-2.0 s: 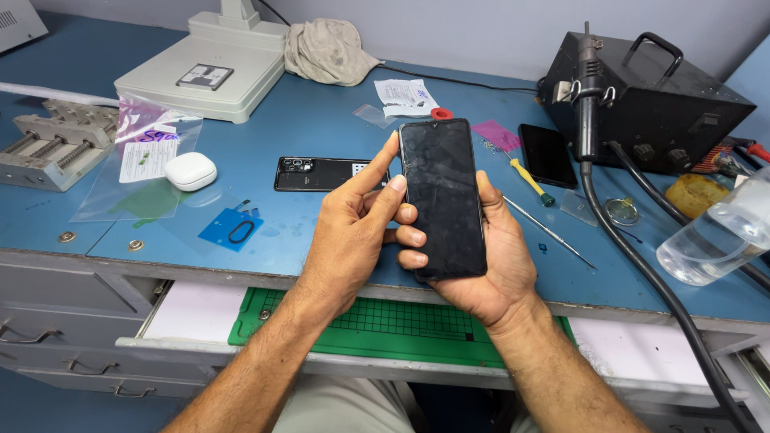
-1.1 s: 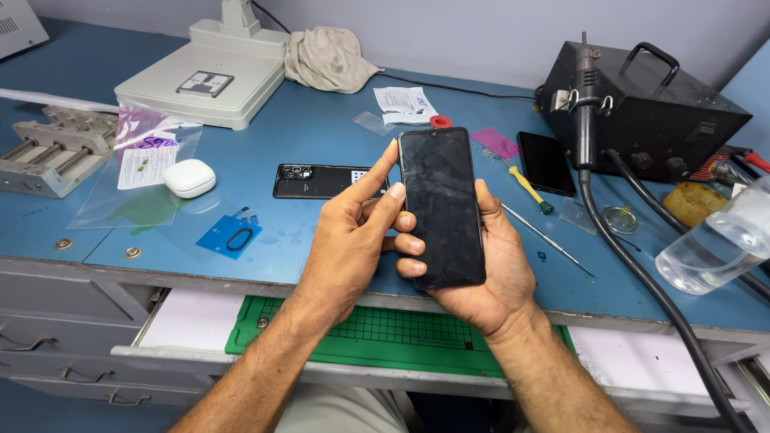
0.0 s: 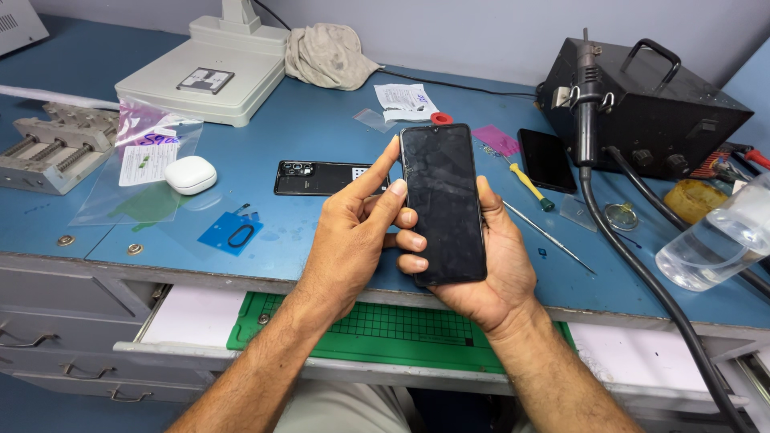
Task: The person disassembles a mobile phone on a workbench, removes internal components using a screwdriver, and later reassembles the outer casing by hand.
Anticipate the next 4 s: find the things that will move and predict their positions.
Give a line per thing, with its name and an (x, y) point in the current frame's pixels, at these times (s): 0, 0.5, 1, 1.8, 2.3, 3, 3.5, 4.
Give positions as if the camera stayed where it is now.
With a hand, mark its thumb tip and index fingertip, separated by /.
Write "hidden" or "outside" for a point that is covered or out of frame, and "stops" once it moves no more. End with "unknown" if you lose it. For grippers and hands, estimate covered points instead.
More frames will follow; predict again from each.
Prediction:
opened smartphone: (444, 204) (444, 206) (442, 206) (410, 197) (403, 198) (404, 196) (405, 196) (402, 208)
left hand: (403, 188)/(398, 143) (403, 189)/(399, 144) (403, 188)/(398, 144) (389, 174)/(417, 171) (390, 196)/(402, 174) (394, 196)/(403, 177) (395, 196)/(403, 178) (391, 203)/(399, 193)
right hand: (483, 176)/(414, 178) (482, 176)/(414, 179) (482, 177)/(417, 178) (416, 198)/(428, 161) (431, 206)/(430, 181) (432, 205)/(433, 180) (433, 206)/(434, 180) (426, 210)/(424, 191)

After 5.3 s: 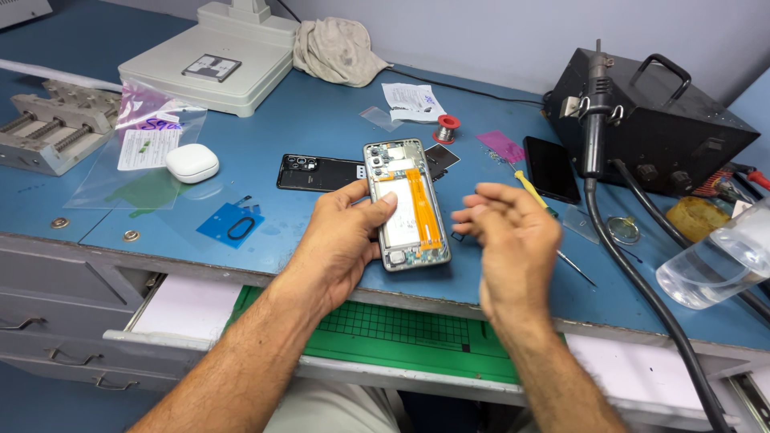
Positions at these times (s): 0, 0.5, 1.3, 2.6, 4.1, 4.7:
opened smartphone: (407, 203) (379, 185) (377, 184) (402, 208) (400, 244) (394, 253)
yellow screwdriver with green cap: (529, 188) (529, 188) (529, 188) (529, 188) (509, 157) (531, 167)
small black speaker module: hidden (485, 203) hidden (505, 222) (514, 226) (514, 226)
left hand: (391, 195)/(402, 185) (354, 171)/(377, 160) (356, 170)/(375, 157) (393, 204)/(390, 184) (406, 253)/(404, 272) (455, 220)/(438, 181)
right hand: (480, 206)/(480, 188) (486, 216)/(499, 214) (516, 210)/(510, 200) (535, 225)/(527, 210) (514, 136)/(512, 148) (551, 132)/(528, 154)

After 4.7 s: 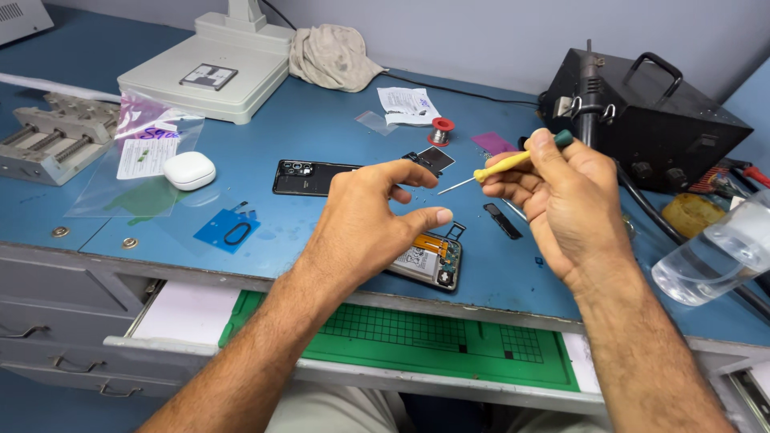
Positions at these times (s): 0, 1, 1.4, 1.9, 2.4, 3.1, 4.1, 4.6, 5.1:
opened smartphone: (395, 253) (395, 253) (395, 253) (395, 253) (395, 253) (395, 253) (392, 250) (404, 286) (399, 202)
yellow screwdriver with green cap: (515, 160) (511, 174) (503, 193) (484, 207) (475, 209) (477, 209) (554, 212) (556, 220) (559, 232)
small black speaker module: (502, 220) (502, 220) (502, 220) (502, 220) (502, 220) (502, 220) (502, 220) (508, 210) (420, 243)
left hand: (451, 217)/(434, 179) (465, 241)/(461, 224) (447, 311)/(450, 206) (446, 308)/(449, 209) (435, 249)/(455, 191) (419, 240)/(437, 189) (404, 262)/(425, 292) (407, 292)/(421, 303) (397, 203)/(417, 204)
right hand: (543, 129)/(521, 151) (509, 160)/(510, 111) (502, 180)/(499, 134) (481, 194)/(475, 149) (464, 196)/(459, 144) (465, 195)/(461, 140) (557, 206)/(562, 195) (509, 220)/(516, 204) (440, 237)/(433, 223)

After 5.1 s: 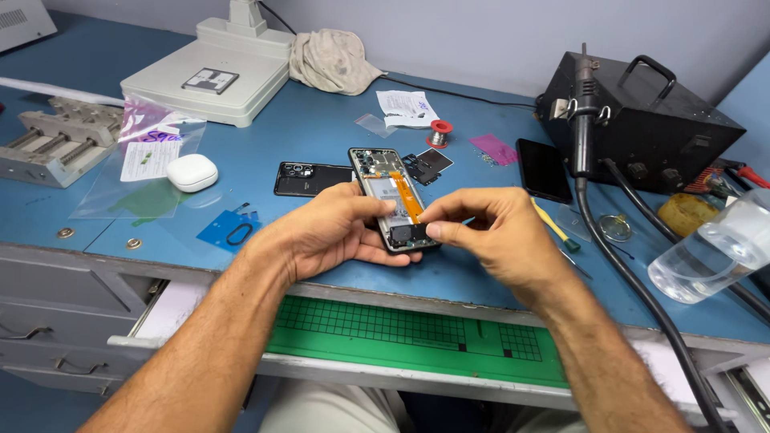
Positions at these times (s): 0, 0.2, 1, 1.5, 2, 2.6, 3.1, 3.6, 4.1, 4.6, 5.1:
opened smartphone: (392, 198) (389, 197) (394, 185) (398, 184) (345, 161) (358, 173) (355, 180) (394, 202) (430, 234) (426, 236) (416, 242)
small black speaker module: (411, 235) (405, 239) (413, 240) (416, 242) (381, 200) (379, 220) (381, 226) (418, 249) (446, 286) (437, 291) (418, 297)
black motherboard cover with grey flap: (427, 166) (427, 166) (427, 166) (427, 166) (427, 166) (419, 162) (464, 126) (460, 143) (408, 189) (405, 198) (402, 205)
left hand: (390, 199)/(410, 200) (390, 195)/(406, 192) (394, 240)/(404, 174) (398, 245)/(402, 176) (362, 213)/(357, 158) (360, 201)/(367, 161) (351, 184)/(370, 168) (379, 188)/(401, 168) (412, 202)/(437, 197) (410, 200)/(434, 197) (401, 179)/(437, 193)
right hand: (432, 231)/(426, 218) (420, 237)/(414, 225) (441, 224)/(437, 217) (436, 225)/(435, 221) (472, 183)/(472, 179) (434, 181)/(408, 151) (473, 135)/(473, 114) (471, 147)/(471, 132) (425, 192)/(412, 171) (434, 204)/(411, 184) (441, 214)/(407, 190)

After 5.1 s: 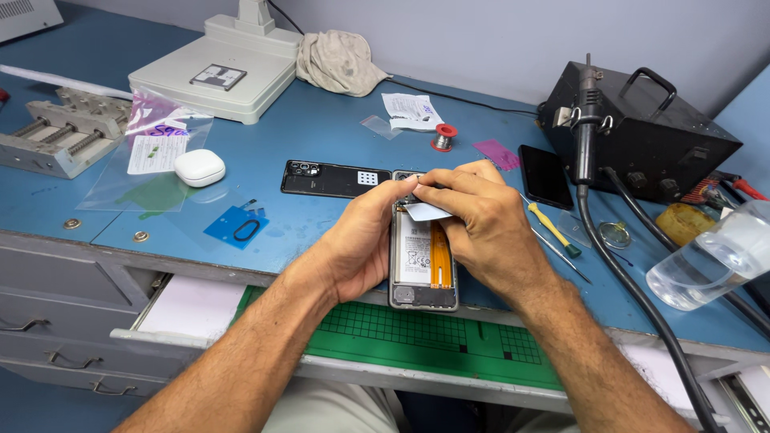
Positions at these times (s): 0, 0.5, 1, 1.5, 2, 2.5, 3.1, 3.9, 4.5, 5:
opened smartphone: (423, 242) (415, 237) (419, 245) (421, 249) (421, 247) (444, 245) (449, 254) (458, 261) stops
small black speaker module: (423, 296) (415, 292) (411, 303) (414, 305) (415, 304) (444, 309) (448, 325) (458, 327) (447, 326) (460, 319)
black motherboard cover with grey flap: (423, 202) (415, 207) (426, 210) (427, 213) (428, 211) (443, 211) (447, 220) stops
left hand: (411, 179)/(444, 195) (404, 178)/(433, 198) (429, 199)/(443, 203) (434, 202)/(444, 210) (433, 200)/(431, 208) (404, 173)/(419, 197) (417, 182)/(435, 188) (427, 210)/(436, 181) (442, 223)/(438, 181) (441, 223)/(432, 188)
right hand: (448, 215)/(416, 190) (407, 247)/(411, 193) (463, 197)/(441, 175) (454, 191)/(445, 185) (453, 187)/(440, 180) (464, 185)/(450, 174) (456, 178)/(435, 185) (458, 185)/(440, 192) (457, 188)/(440, 189) (481, 189)/(451, 195)

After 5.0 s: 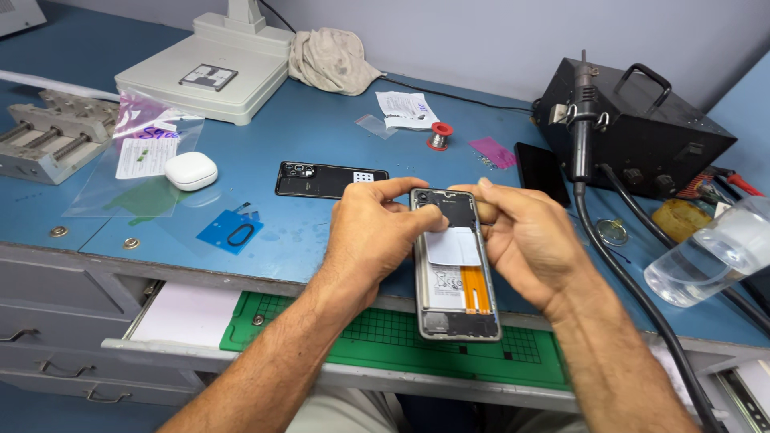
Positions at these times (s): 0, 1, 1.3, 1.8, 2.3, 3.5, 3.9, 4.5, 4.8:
opened smartphone: (454, 262) (458, 244) (463, 250) (471, 260) (474, 272) (451, 271) stops
yellow screwdriver with green cap: (566, 244) (566, 244) (566, 244) (566, 244) (566, 244) (566, 244) (566, 244) (570, 192) (621, 169)
small black speaker module: (460, 324) (462, 315) (464, 324) (473, 335) (483, 347) (512, 281) (507, 272) stops
black motherboard cover with grey flap: (449, 225) (453, 206) (462, 215) (469, 222) (466, 231) (424, 266) stops
left hand: (439, 226)/(429, 189) (445, 204)/(442, 165) (457, 209)/(453, 163) (450, 200)/(456, 179) (430, 190)/(446, 194) (377, 203)/(372, 209) (371, 209)/(371, 208) (422, 197)/(431, 181) (422, 195)/(434, 188)
right hand: (479, 189)/(449, 196) (479, 164)/(458, 173) (464, 171)/(454, 176) (468, 176)/(461, 189) (458, 188)/(454, 201) (470, 311)/(470, 248) (484, 282)/(482, 230) (569, 192)/(574, 184) (604, 169)/(611, 159)

